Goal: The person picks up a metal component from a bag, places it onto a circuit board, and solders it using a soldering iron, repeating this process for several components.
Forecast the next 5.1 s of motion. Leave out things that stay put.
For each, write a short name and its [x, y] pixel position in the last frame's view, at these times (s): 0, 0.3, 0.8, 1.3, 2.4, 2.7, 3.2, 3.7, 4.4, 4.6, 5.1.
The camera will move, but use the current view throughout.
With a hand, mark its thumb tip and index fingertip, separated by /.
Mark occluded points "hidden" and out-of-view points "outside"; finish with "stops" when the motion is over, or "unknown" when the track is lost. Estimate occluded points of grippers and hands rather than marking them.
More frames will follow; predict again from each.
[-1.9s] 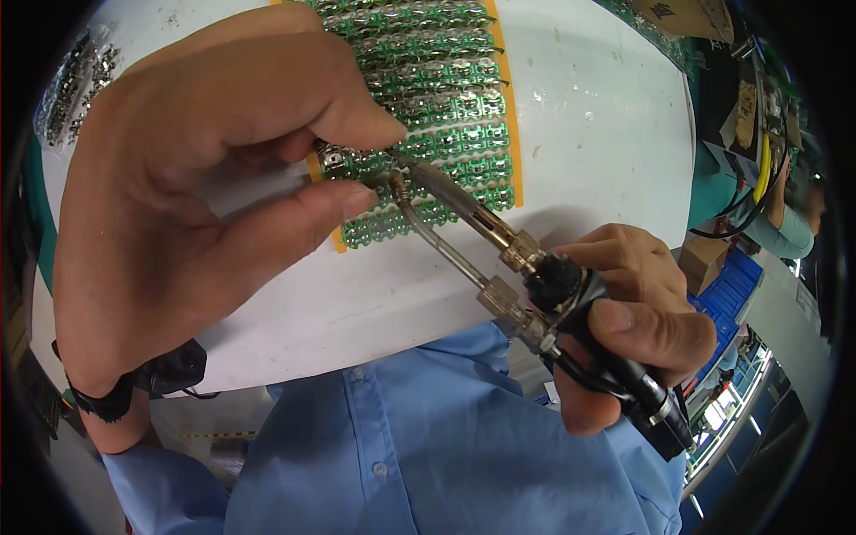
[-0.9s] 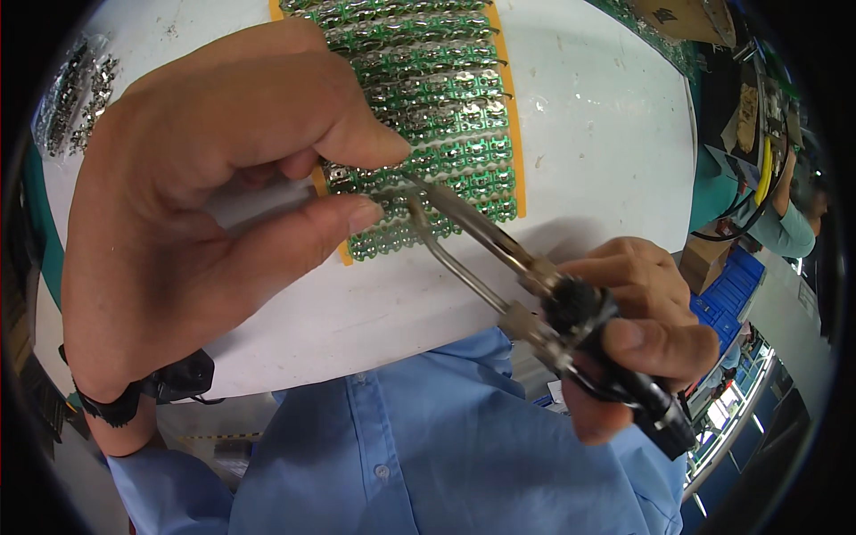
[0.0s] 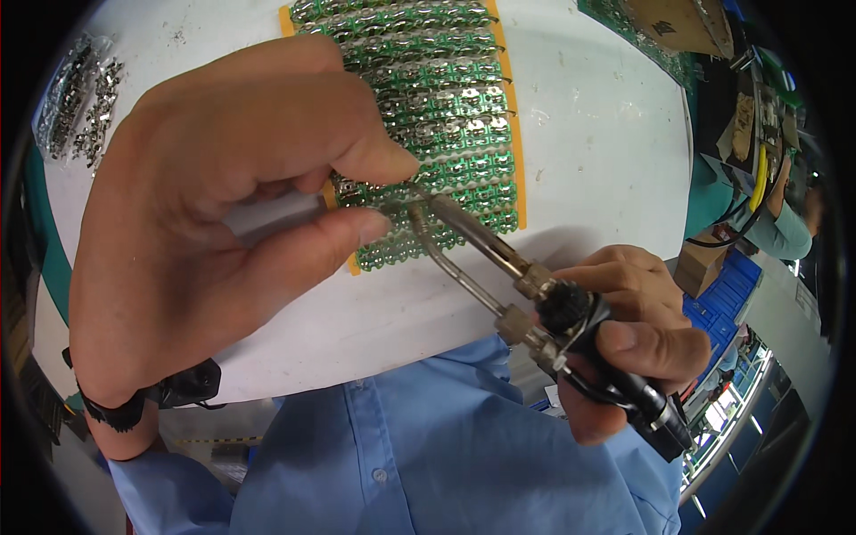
black soldering iron with solder feed tube: [564, 306] [590, 321] [622, 291] [658, 268] [674, 158] [677, 146] [701, 138] [744, 185] [669, 163] [706, 171] [648, 279]
small silver metal component: hidden hidden hidden hidden hidden hidden hidden hidden hidden [481, 247] [580, 331]
left hand: [359, 232]/[387, 171] [356, 230]/[377, 171] [358, 225]/[372, 166] [441, 402]/[445, 354] [179, 271]/[197, 219] [83, 120]/[110, 92] [51, 194]/[60, 175] [106, 178]/[100, 173] [70, 201]/[86, 195] [443, 263]/[443, 252] [558, 342]/[557, 325]
right hand: [566, 470]/[607, 332] [595, 430]/[640, 341] [589, 375]/[641, 306] [616, 350]/[665, 265] [650, 153]/[676, 111] [665, 151]/[677, 118] [711, 165]/[704, 126] [742, 211]/[751, 160] [666, 206]/[679, 158] [699, 287]/[712, 170] [541, 342]/[642, 353]

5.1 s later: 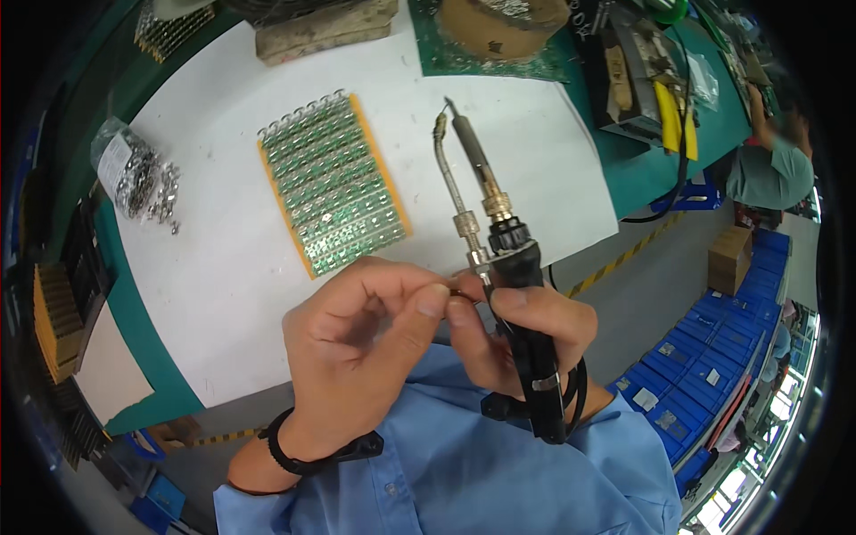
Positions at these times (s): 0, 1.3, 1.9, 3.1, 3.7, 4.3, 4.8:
black soldering iron with solder feed tube: [511, 241] [483, 261] [471, 269] [439, 265] stops
small silver metal component: [453, 292] hidden hidden [346, 217] [351, 219] [347, 215] hidden
left hand: [430, 298]/[432, 288] [332, 204]/[325, 205] [326, 210]/[319, 211] [332, 208]/[328, 207] [323, 214]/[319, 213] [308, 249]/[318, 206] [327, 274]/[329, 209]
right hand: [452, 318]/[492, 289] [526, 396]/[511, 256] [508, 406]/[483, 265] [466, 399]/[446, 266] [469, 407]/[439, 265] [468, 391]/[455, 260] [465, 392]/[454, 265]

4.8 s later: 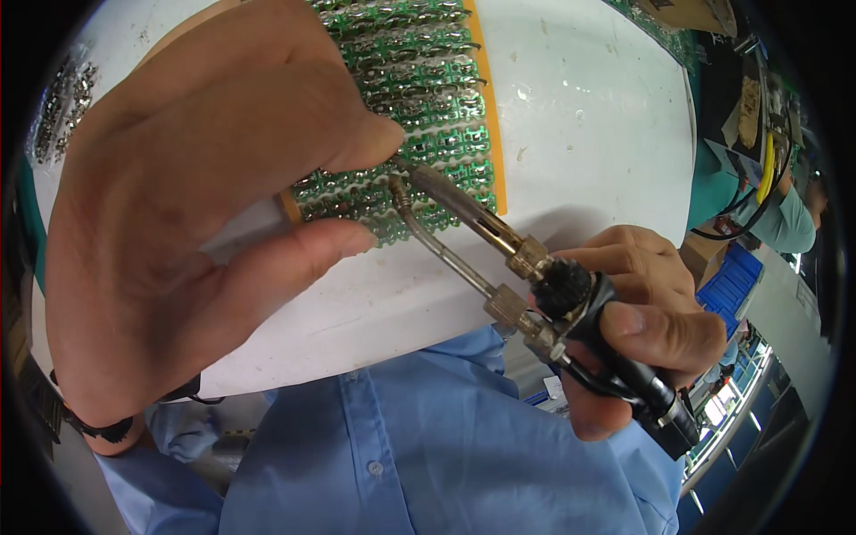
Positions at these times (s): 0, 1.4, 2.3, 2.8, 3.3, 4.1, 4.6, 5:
black soldering iron with solder feed tube: [562, 288] [617, 287] [754, 188] [566, 288] [566, 286] [582, 294] [592, 301] [638, 268]
left hand: [338, 256]/[361, 135] [331, 265]/[360, 148] [326, 238]/[365, 141] [335, 251]/[359, 143] [374, 255]/[386, 134] [337, 254]/[353, 146] [343, 260]/[349, 147] [332, 251]/[347, 144]
right hand: [555, 464]/[609, 317] [648, 436]/[666, 312] [779, 285]/[779, 182] [603, 460]/[580, 304] [589, 463]/[619, 309] [603, 470]/[636, 317] [619, 468]/[647, 325] [659, 445]/[686, 295]

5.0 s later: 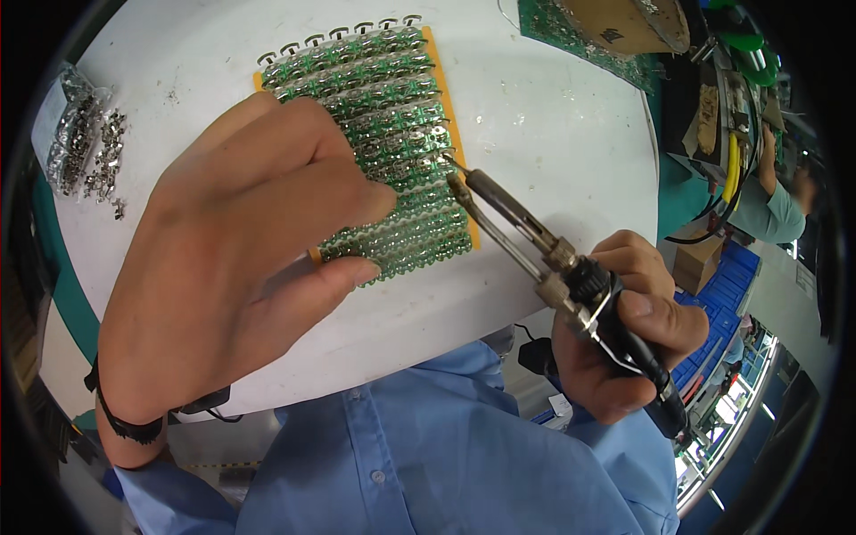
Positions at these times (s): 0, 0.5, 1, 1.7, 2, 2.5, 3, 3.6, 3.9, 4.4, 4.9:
black soldering iron with solder feed tube: [588, 281] [593, 270] [630, 240] [625, 235] [629, 226] [620, 231] [645, 255] [462, 354] [516, 330] [567, 342] [551, 325]
small silver metal component: hidden hidden hidden hidden hidden [207, 250] [269, 274] [353, 302] [395, 315] [445, 394] [422, 350]
left hand: [349, 284]/[358, 202] [351, 256]/[373, 189] [68, 210]/[70, 192] [111, 196]/[108, 198] [127, 198]/[116, 203] [127, 234]/[130, 233] [191, 270]/[184, 267] [357, 361]/[355, 333] [394, 385]/[376, 352] [437, 422]/[441, 413] [412, 386]/[405, 355]
right hand: [627, 423]/[632, 297] [608, 387]/[635, 266] [619, 343]/[660, 215] [628, 347]/[659, 221] [652, 332]/[661, 216] [624, 321]/[658, 220] [579, 380]/[659, 233] [403, 396]/[423, 429] [421, 388]/[453, 402] [448, 422]/[538, 411] [447, 409]/[511, 398]

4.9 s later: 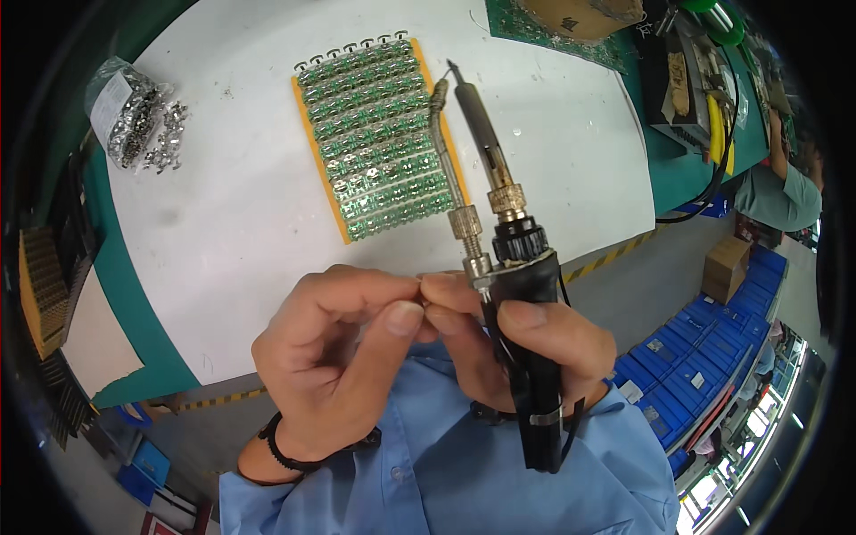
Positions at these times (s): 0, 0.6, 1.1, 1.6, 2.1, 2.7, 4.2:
black soldering iron with solder feed tube: [520, 245] [529, 268] [528, 245] [630, 231] [564, 244] [520, 241] [519, 230]
small silver metal component: [424, 302] [452, 328] hidden hidden hidden [390, 167] [414, 167]
left hand: [405, 312]/[399, 282] [437, 334]/[422, 314] [413, 306]/[394, 285] [386, 158]/[379, 163] [420, 152]/[418, 155] [372, 154]/[364, 166] [367, 204]/[386, 155]
right hand: [438, 341]/[480, 298] [480, 374]/[500, 283] [518, 376]/[535, 249] [635, 392]/[662, 249] [594, 396]/[601, 247] [545, 391]/[542, 243] [550, 378]/[544, 238]

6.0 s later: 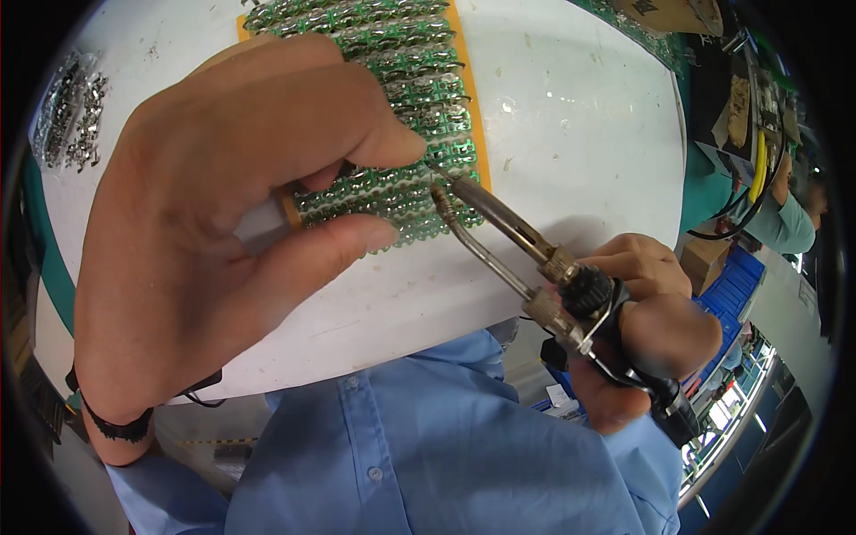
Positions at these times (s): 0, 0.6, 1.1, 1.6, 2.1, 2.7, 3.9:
black soldering iron with solder feed tube: [587, 292] [747, 136] [564, 294] [563, 289] [561, 288] [577, 290] [635, 250]
right hand: [601, 452]/[629, 317] [728, 164]/[750, 126] [587, 453]/[584, 312] [576, 456]/[608, 307] [573, 447]/[609, 308] [599, 456]/[625, 312] [667, 397]/[677, 268]

